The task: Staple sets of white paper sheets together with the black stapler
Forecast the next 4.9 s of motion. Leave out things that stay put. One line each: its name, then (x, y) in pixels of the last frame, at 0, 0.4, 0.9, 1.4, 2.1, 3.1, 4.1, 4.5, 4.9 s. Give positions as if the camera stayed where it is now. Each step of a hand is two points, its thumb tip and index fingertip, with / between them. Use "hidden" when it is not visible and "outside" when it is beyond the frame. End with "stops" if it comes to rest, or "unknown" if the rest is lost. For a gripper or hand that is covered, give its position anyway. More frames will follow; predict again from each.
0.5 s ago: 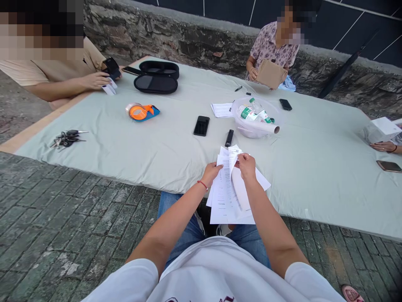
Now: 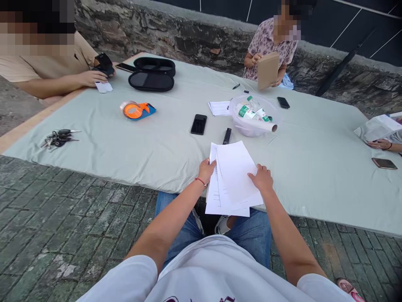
left hand: (219, 160)/(217, 160) (219, 160)/(217, 162) (221, 169)/(219, 165) (221, 168)/(219, 165) (220, 168)/(219, 165) (217, 167)/(223, 166) (221, 157)/(223, 159) stops
right hand: (250, 173)/(257, 165) (258, 184)/(259, 183) (260, 183)/(260, 182) (277, 166)/(275, 156) (284, 153)/(288, 148) (228, 159)/(231, 153) (225, 159)/(224, 161) stops

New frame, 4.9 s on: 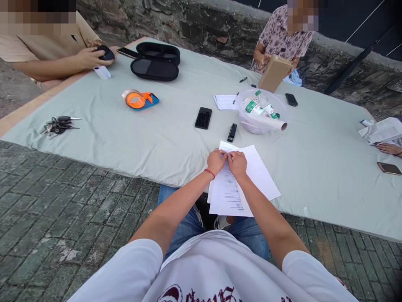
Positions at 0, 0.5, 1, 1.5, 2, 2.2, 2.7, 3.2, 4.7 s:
stack of white paper sheets: (240, 180) (240, 181) (240, 181) (240, 181) (240, 181) (239, 181) (240, 181) (237, 181) (250, 141)
left hand: (225, 154)/(226, 155) (224, 154)/(225, 155) (224, 154)/(225, 155) (227, 157)/(229, 156) (228, 157)/(229, 158) (228, 157)/(228, 159) (228, 158)/(226, 157) (229, 155)/(223, 151) (233, 138)/(231, 134)
right hand: (230, 155)/(227, 157) (229, 154)/(227, 157) (229, 155)/(227, 157) (234, 155)/(231, 154) (235, 158)/(231, 158) (235, 157)/(231, 157) (232, 157)/(227, 157) (236, 151)/(237, 145) (261, 155)/(260, 148)

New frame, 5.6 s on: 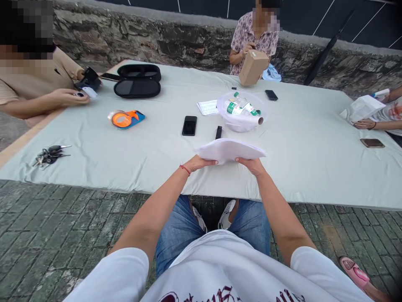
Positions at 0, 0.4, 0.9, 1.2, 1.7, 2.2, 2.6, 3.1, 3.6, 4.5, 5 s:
stack of white paper sheets: (229, 152) (223, 139) (219, 159) (218, 150) (226, 155) (226, 162) (224, 174) (221, 183) (221, 182) (221, 181) (221, 172)
left hand: (216, 162)/(216, 150) (209, 149)/(211, 148) (212, 162)/(212, 162) (205, 152)/(206, 148) (214, 163)/(212, 153) (208, 154)/(211, 157) (210, 162)/(212, 164) (210, 160)/(208, 166) (212, 160)/(214, 164) (210, 153)/(209, 157) (202, 147)/(202, 150)
right hand: (237, 159)/(237, 148) (241, 153)/(237, 152) (231, 167)/(231, 167) (236, 167)/(232, 165) (235, 164)/(234, 152) (236, 160)/(234, 156) (239, 164)/(235, 166) (241, 161)/(237, 161) (241, 159)/(237, 156) (238, 157)/(236, 160) (239, 157)/(236, 160)

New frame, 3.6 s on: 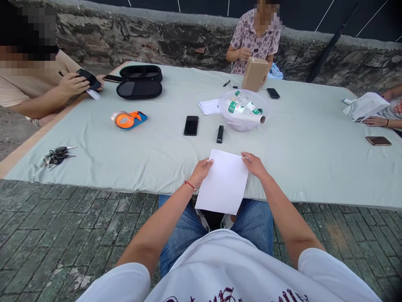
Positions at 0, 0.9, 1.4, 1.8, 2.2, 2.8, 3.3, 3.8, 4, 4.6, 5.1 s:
stack of white paper sheets: (224, 181) (224, 180) (224, 171) (226, 162) (225, 164) (225, 163) (223, 160) (224, 159) (224, 158) (224, 178) (229, 186)
left hand: (215, 159)/(217, 163) (213, 152)/(211, 156) (204, 146)/(204, 149) (208, 148)/(214, 152) (215, 161)/(218, 161) (215, 167)/(216, 166) (214, 168)/(215, 166) (215, 170)/(216, 166) (216, 169)/(216, 166) (213, 191)/(215, 186) (211, 173)/(211, 176)
right hand: (243, 158)/(240, 154) (240, 156)/(239, 159) (242, 156)/(239, 159) (241, 164)/(240, 165) (240, 164)/(239, 164) (239, 168)/(237, 166) (220, 198)/(214, 200) (217, 192)/(210, 193) (213, 196)/(209, 197) (251, 174)/(246, 179) (247, 185)/(246, 184)

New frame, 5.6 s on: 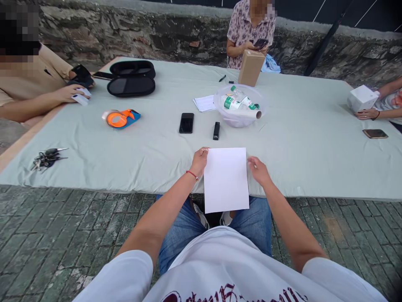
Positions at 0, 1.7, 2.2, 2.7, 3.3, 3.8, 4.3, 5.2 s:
stack of white paper sheets: (226, 179) (226, 172) (226, 167) (226, 167) (226, 165) (226, 165) (226, 172) (227, 176)
left hand: (209, 149)/(211, 151) (215, 151)/(212, 152) (216, 143)/(215, 144) (216, 144)/(216, 143) (216, 141)/(215, 141) (216, 139)/(215, 141) (216, 148)/(215, 148) (218, 150)/(216, 150)
right hand: (248, 162)/(246, 158) (235, 146)/(234, 149) (229, 132)/(227, 133) (221, 128)/(215, 123) (218, 130)/(212, 131) (218, 132)/(212, 132) (218, 138)/(211, 137) (217, 139)/(211, 137)

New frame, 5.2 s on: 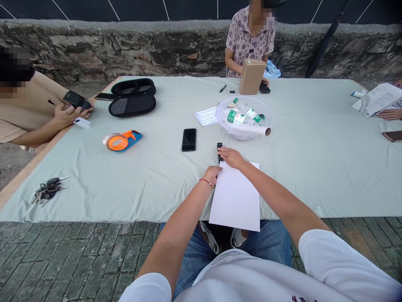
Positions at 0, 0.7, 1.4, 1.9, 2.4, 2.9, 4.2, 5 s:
stack of white paper sheets: (236, 195) (236, 195) (236, 193) (232, 202) (232, 194) (234, 195) (236, 189) (241, 188)
left hand: (225, 167)/(223, 167) (223, 169)/(223, 167) (224, 168)/(223, 166) (218, 177)/(216, 178) (212, 177)/(209, 179) (220, 191)/(222, 190) (223, 194)/(222, 188) (215, 186)/(216, 188)

